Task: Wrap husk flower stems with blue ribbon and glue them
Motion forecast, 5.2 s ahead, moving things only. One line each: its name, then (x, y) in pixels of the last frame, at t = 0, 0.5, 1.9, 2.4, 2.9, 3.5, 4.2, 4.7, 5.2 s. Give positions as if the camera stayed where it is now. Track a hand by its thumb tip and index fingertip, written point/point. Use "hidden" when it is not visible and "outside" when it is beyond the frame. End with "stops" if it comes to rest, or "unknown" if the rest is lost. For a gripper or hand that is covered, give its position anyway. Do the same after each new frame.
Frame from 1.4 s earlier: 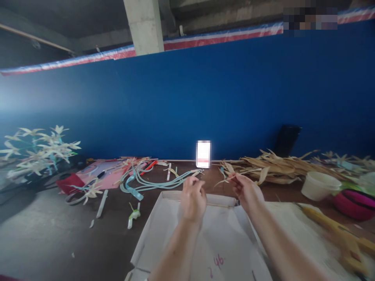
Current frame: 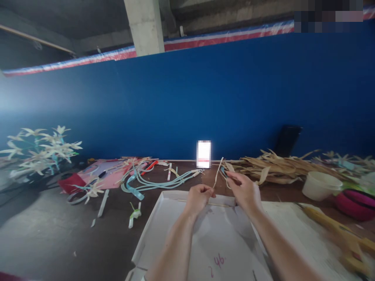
thin beige husk strip: (216, 177) (216, 177) (202, 180) (206, 174) (222, 183) stops
left hand: (213, 189)/(214, 194) (213, 188)/(214, 194) (200, 183)/(201, 184) (202, 183)/(205, 183) (214, 186)/(218, 193) (220, 193)/(219, 193) (223, 196)/(221, 196) (221, 191)/(222, 197) (220, 197)/(219, 196)
right hand: (230, 179)/(227, 172) (229, 176)/(227, 171) (246, 173)/(243, 168) (231, 177)/(229, 173) (222, 180)/(217, 178) (222, 179)/(216, 178) (226, 176)/(222, 175) (224, 177)/(220, 178) (223, 177)/(219, 179)

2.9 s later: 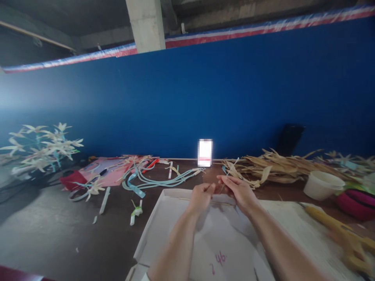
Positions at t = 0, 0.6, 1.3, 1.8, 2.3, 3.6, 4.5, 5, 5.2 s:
left hand: (215, 184)/(219, 191) (222, 192)/(220, 192) (225, 195)/(223, 194) (222, 190)/(223, 195) (221, 195)/(221, 195) (226, 195)/(226, 194) (222, 192)/(221, 195) (219, 189)/(218, 193) (221, 191)/(220, 195)
right hand: (224, 178)/(219, 176) (224, 178)/(218, 177) (228, 175)/(223, 174) (226, 176)/(222, 177) (225, 176)/(220, 178) (226, 176)/(222, 177) (223, 178)/(223, 182) (221, 179)/(219, 182) (228, 175)/(228, 180)

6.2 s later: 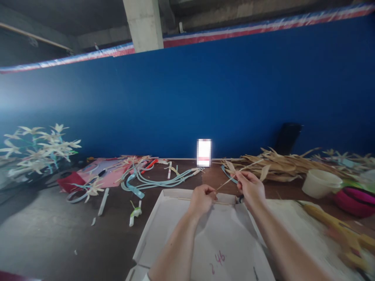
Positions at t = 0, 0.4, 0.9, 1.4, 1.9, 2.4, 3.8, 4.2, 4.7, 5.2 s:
thin beige husk strip: (231, 178) (224, 180) (219, 182) (218, 183) (217, 183) (221, 182) (223, 180) (223, 181) (221, 181) (219, 183)
left hand: (215, 192)/(217, 195) (210, 181)/(211, 184) (218, 189)/(218, 194) (217, 190)/(218, 195) (216, 189)/(217, 193) (218, 192)/(219, 196) (219, 192)/(219, 195) (218, 191)/(218, 195) (216, 191)/(217, 196) (216, 186)/(217, 194)
right hand: (237, 171)/(236, 173) (226, 175)/(225, 178) (219, 180)/(219, 185) (219, 180)/(219, 185) (218, 180)/(216, 183) (221, 177)/(222, 183) (222, 178)/(223, 184) (223, 177)/(223, 182) (222, 177)/(222, 181) (221, 179)/(220, 182)

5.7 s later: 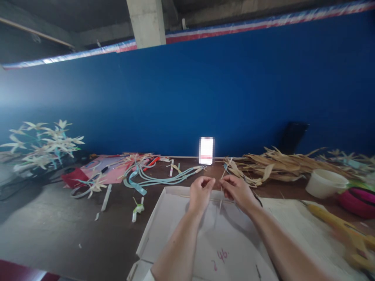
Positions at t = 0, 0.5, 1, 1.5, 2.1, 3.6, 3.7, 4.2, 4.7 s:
thin beige husk strip: (222, 181) (211, 182) (207, 179) (203, 177) (205, 179) stops
left hand: (214, 179)/(214, 181) (210, 177)/(209, 178) (205, 174)/(204, 177) (199, 172)/(199, 175) unknown
right hand: (221, 180)/(220, 184) (216, 188)/(214, 191) (214, 193)/(215, 197) (222, 179)/(214, 174) (216, 183)/(209, 189) (210, 195)/(208, 198) (210, 196)/(210, 198) (211, 190)/(206, 191) (211, 192)/(206, 193)

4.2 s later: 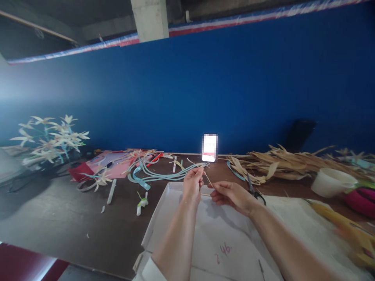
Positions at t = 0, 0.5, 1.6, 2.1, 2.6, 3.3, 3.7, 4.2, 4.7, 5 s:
left hand: (203, 168)/(202, 172) (203, 169)/(202, 173) (208, 171)/(208, 173) (205, 169)/(204, 173) (204, 169)/(203, 173) (211, 172)/(211, 176) (215, 175)/(213, 178) (215, 176)/(215, 179) (214, 174)/(213, 179) (213, 173)/(212, 177)
right hand: (214, 186)/(210, 188) (215, 188)/(209, 189) (212, 194)/(217, 196) (213, 191)/(213, 195) (212, 189)/(213, 194) (217, 182)/(209, 187) (217, 187)/(213, 191) (215, 189)/(221, 192) (214, 186)/(220, 189) (215, 185)/(211, 185)

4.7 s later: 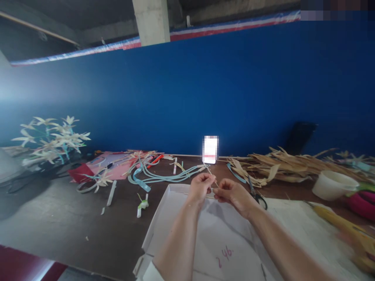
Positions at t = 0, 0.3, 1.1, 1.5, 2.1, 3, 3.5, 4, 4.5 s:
left hand: (216, 176)/(214, 181) (214, 175)/(213, 179) (212, 174)/(212, 177) (212, 173)/(211, 177) (208, 171)/(207, 176) (208, 172)/(208, 176) (214, 175)/(213, 178) (215, 176)/(215, 179) (217, 177)/(217, 179)
right hand: (215, 188)/(221, 191) (216, 187)/(213, 187) (213, 192)/(212, 192) (213, 196)/(215, 198) (213, 192)/(210, 194) (213, 191)/(211, 189) (219, 182)/(213, 191) (220, 182)/(218, 190) (218, 183)/(218, 189)

